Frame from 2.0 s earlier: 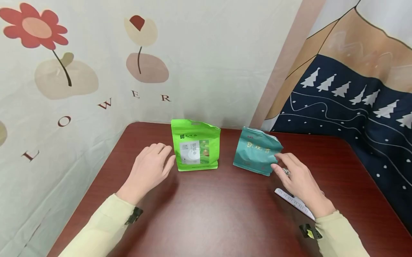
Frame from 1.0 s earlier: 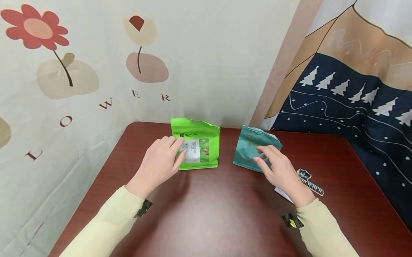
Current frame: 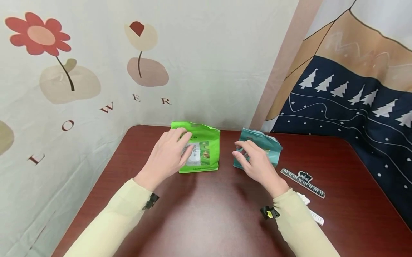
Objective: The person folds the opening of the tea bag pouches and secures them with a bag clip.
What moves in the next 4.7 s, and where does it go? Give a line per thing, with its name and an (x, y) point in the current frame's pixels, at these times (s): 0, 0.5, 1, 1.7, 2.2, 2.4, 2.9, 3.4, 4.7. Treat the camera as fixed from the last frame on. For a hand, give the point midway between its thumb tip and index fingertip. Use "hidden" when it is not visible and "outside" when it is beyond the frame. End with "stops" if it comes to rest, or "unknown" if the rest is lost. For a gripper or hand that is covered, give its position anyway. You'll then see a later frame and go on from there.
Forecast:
left hand: (184, 142) (188, 131) (190, 127) (192, 127) (194, 128) (195, 129) (196, 131) stops
right hand: (229, 149) (221, 144) (214, 137) (210, 134) (208, 136) (207, 136) stops

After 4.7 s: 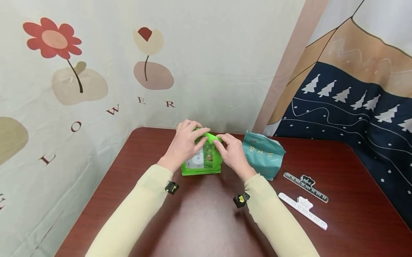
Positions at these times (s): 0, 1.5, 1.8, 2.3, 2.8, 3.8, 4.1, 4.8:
right hand: (208, 140) (209, 141) (209, 141) (209, 140) (214, 141) (226, 149) (230, 154) (244, 161)

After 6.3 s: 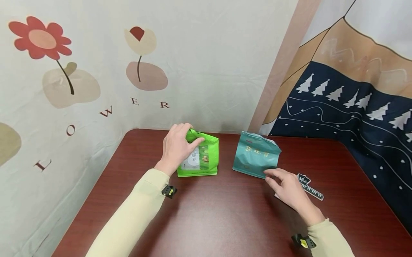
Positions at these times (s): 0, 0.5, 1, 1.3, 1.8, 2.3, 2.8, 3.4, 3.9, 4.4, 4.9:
pale lilac-white bag clip: (277, 196) (277, 196) (277, 196) (277, 196) (277, 196) (295, 216) (294, 212) (277, 196) (260, 183) (248, 174) (243, 169)
right hand: (260, 175) (272, 185) (283, 193) (288, 196) (295, 201) (295, 203) (296, 204) (290, 201) (279, 194) (264, 178) (251, 165)

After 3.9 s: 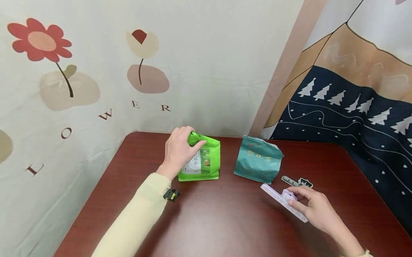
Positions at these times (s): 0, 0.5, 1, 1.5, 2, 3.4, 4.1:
pale lilac-white bag clip: (285, 201) (270, 190) (257, 181) (249, 165) (237, 154) (233, 146) (231, 145)
right hand: (282, 199) (267, 183) (254, 170) (245, 158) (235, 150) (226, 142) (224, 141)

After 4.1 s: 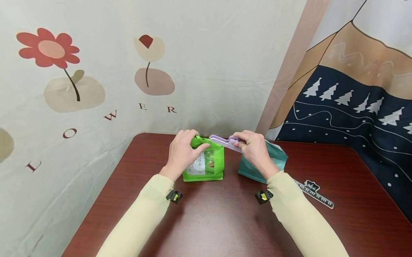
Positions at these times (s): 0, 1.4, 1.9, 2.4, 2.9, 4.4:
pale lilac-white bag clip: (229, 143) (227, 146) (226, 147) (227, 148) (225, 149) (222, 148)
right hand: (227, 141) (225, 144) (224, 144) (224, 146) (223, 146) (220, 146)

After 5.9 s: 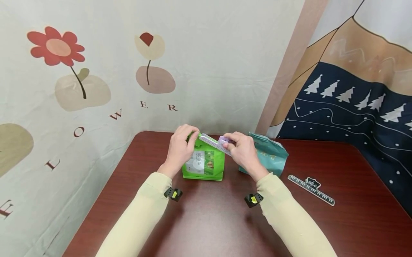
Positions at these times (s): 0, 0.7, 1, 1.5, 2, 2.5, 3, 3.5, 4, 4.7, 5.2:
pale lilac-white bag clip: (219, 145) (218, 144) (217, 144) (215, 143) (213, 142) (213, 141) (213, 141) (213, 141) (210, 140) stops
right hand: (217, 141) (215, 141) (215, 141) (214, 140) (211, 139) (211, 139) (212, 139) (211, 138) (209, 137) stops

